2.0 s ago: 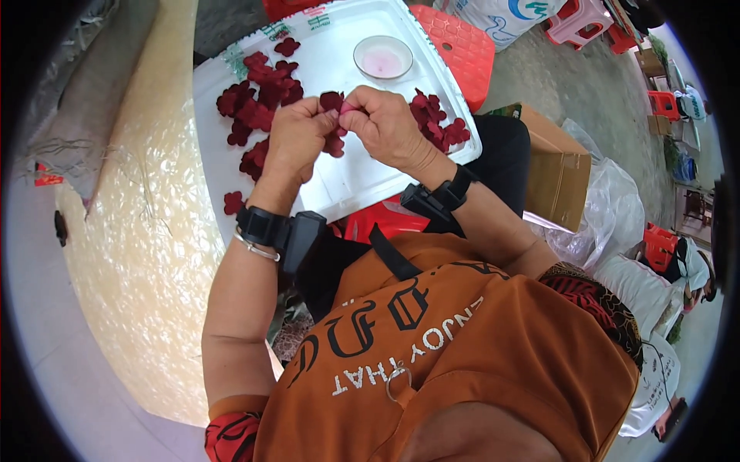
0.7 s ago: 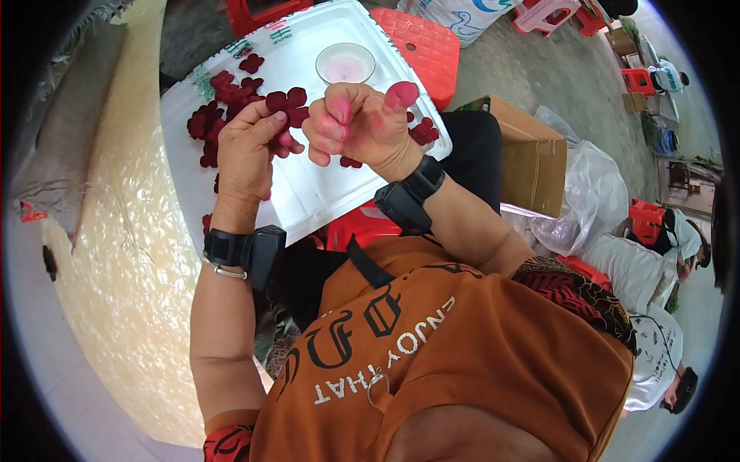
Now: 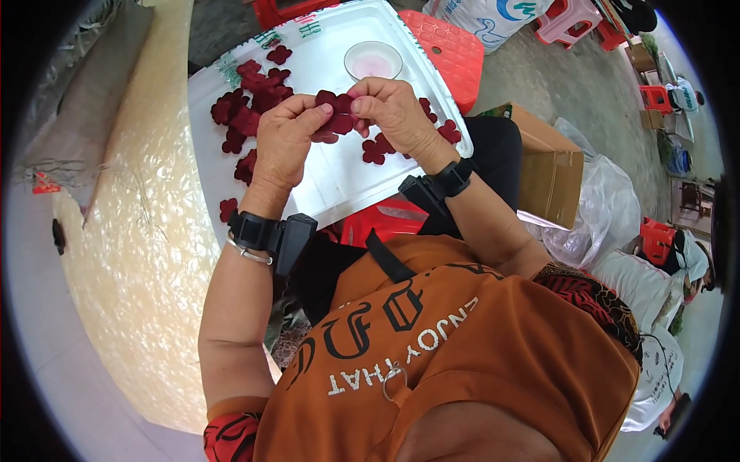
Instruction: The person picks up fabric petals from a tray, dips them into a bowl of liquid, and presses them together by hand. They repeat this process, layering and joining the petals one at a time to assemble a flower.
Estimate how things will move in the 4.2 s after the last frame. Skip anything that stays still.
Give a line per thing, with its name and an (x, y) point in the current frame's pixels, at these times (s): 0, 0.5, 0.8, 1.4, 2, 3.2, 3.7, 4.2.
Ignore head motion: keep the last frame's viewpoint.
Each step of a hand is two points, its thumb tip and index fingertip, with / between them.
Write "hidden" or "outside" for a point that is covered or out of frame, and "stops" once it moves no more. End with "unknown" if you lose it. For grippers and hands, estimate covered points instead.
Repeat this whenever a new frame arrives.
stack of dark red fabric petals: (334, 113) (331, 122) (326, 124) (331, 127) (325, 121) (306, 98) (317, 94) (338, 109)
left hand: (328, 104)/(333, 103) (328, 110)/(335, 104) (327, 112)/(333, 105) (324, 120)/(327, 115) (319, 110)/(323, 108) (298, 93)/(299, 88) (313, 93)/(311, 76) (325, 98)/(327, 87)
right hand: (353, 100)/(349, 104) (339, 110)/(340, 109) (340, 110)/(341, 110) (341, 114)/(342, 113) (333, 112)/(334, 112) (342, 84)/(341, 95) (338, 100)/(341, 94) (341, 96)/(341, 92)

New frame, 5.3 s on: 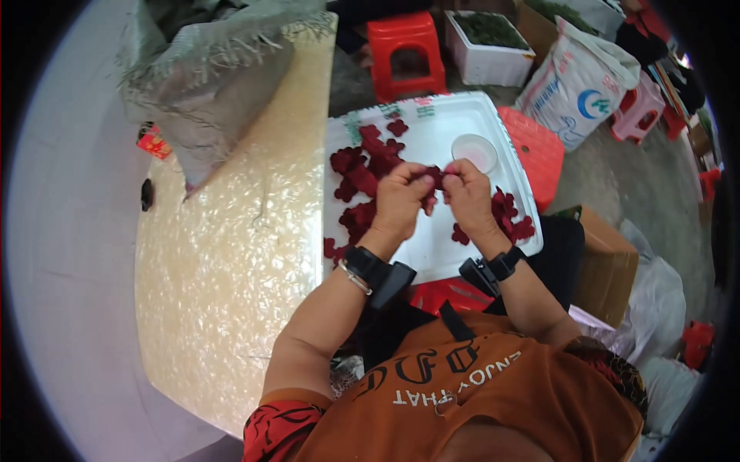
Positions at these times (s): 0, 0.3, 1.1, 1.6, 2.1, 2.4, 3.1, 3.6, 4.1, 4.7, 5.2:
stack of dark red fabric petals: (432, 179) (440, 182) (423, 183) (425, 184) (421, 194) (421, 192) (424, 190) (420, 182) stops
left hand: (431, 178)/(431, 173) (436, 183)/(437, 179) (422, 178)/(424, 176) (421, 179)/(421, 176) (425, 184)/(425, 178) (427, 185)/(428, 181) (421, 182)/(421, 176) (414, 177)/(416, 170) (421, 179)/(422, 173) (416, 175)/(415, 168) (421, 180)/(423, 175)

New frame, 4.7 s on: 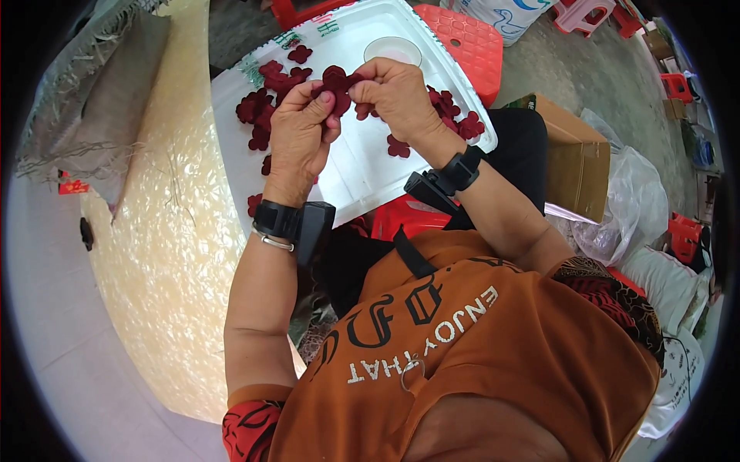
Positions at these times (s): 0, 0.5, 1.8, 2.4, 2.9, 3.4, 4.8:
stack of dark red fabric petals: (335, 89) (337, 95) (332, 108) (344, 103) (336, 113) (334, 115) (367, 123)
left hand: (324, 90)/(323, 83) (332, 94)/(334, 89) (331, 103)/(336, 97) (332, 100)/(335, 95) (326, 106)/(332, 100) (318, 114)/(324, 101) (359, 131)/(363, 109)
right hand: (347, 91)/(349, 86) (350, 88)/(349, 88) (347, 102)/(346, 104) (368, 91)/(365, 94) (357, 84)/(350, 94) (352, 101)/(347, 103) (374, 100)/(368, 105)

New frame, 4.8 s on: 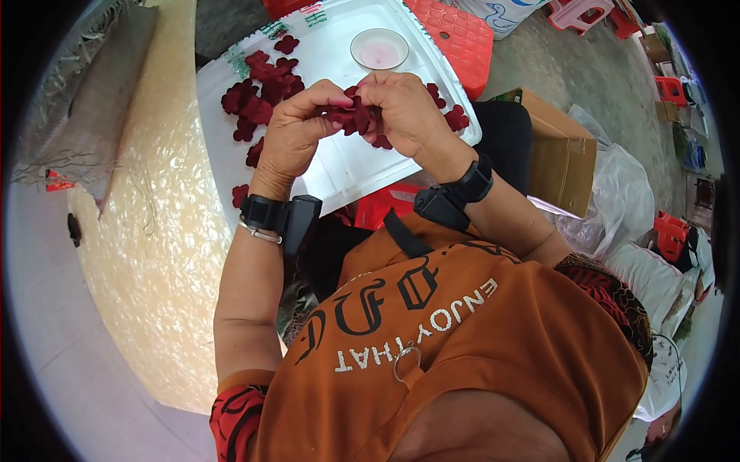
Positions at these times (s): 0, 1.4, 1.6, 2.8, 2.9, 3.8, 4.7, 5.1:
stack of dark red fabric petals: (351, 115) (312, 111) (320, 113) (346, 127) (354, 134) (345, 129) (348, 128) (344, 118)
left hand: (344, 123)/(348, 103) (301, 115)/(305, 100) (308, 117)/(311, 104) (348, 133)/(350, 122) (352, 135)/(353, 126) (338, 119)/(340, 110) (343, 121)/(338, 103) (341, 112)/(337, 96)
right hand: (360, 93)/(353, 98) (372, 86)/(366, 71) (378, 87)/(371, 76) (365, 100)/(365, 105) (361, 106)/(362, 112) (403, 82)/(400, 82) (351, 116)/(353, 114) (354, 104)/(348, 104)

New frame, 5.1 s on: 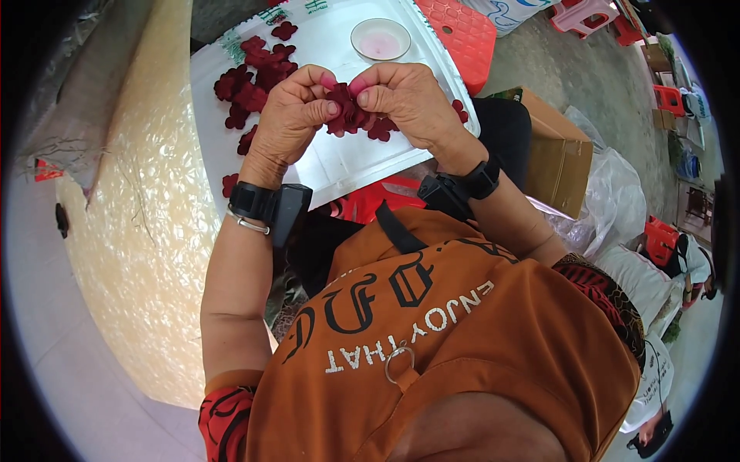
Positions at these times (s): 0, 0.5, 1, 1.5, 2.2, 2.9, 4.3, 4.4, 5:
stack of dark red fabric petals: (345, 109) (351, 97) (342, 82) (345, 87) (339, 83) (352, 86) (352, 85) (350, 87) (343, 88)
left hand: (342, 102)/(338, 85) (353, 101)/(349, 90) (341, 84)/(349, 81) (341, 86)/(352, 83) (337, 81)/(349, 80) (351, 92)/(353, 102) (349, 89)/(349, 87) (350, 92)/(349, 87) (342, 92)/(342, 86)
right hand: (356, 94)/(349, 94) (366, 82)/(355, 76) (369, 73)/(356, 72) (359, 86)/(354, 86) (396, 75)/(391, 82) (367, 95)/(371, 98) (365, 97)/(365, 85) (370, 92)/(370, 84) (391, 78)/(385, 82)

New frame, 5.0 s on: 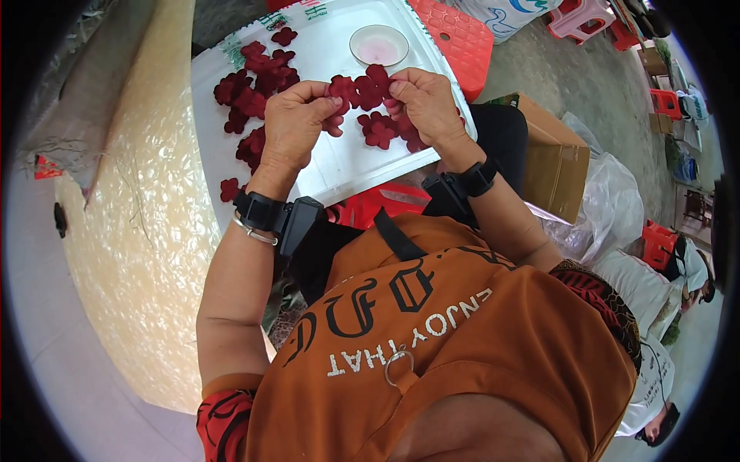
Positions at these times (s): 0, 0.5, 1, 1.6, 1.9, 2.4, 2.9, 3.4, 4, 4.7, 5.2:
stack of dark red fabric petals: (341, 94) (342, 95) (352, 97) (352, 99) (354, 101) (343, 96) (343, 98) (353, 123) (352, 120) (364, 98) (359, 108)
dark red fabric petal: (372, 87) (398, 94) hidden hidden hidden hidden hidden hidden hidden hidden hidden
left hand: (339, 98)/(340, 92) (342, 99)/(341, 94) (355, 107)/(352, 100) (357, 108)/(357, 101) (352, 102)/(355, 99) (339, 92)/(343, 95) (340, 95)/(344, 95) (354, 115)/(362, 105) (378, 122)/(369, 111) (365, 111)/(357, 108) (369, 117)/(360, 113)
right hand: (389, 85)/(383, 88) (412, 90)/(412, 90) (365, 100)/(371, 97) (364, 97)/(363, 96) (367, 95)/(364, 94) (399, 81)/(392, 78) (397, 83)/(391, 77) (383, 86)/(387, 82) (383, 83)/(387, 80) (381, 86)/(387, 82) (365, 105)/(368, 109)

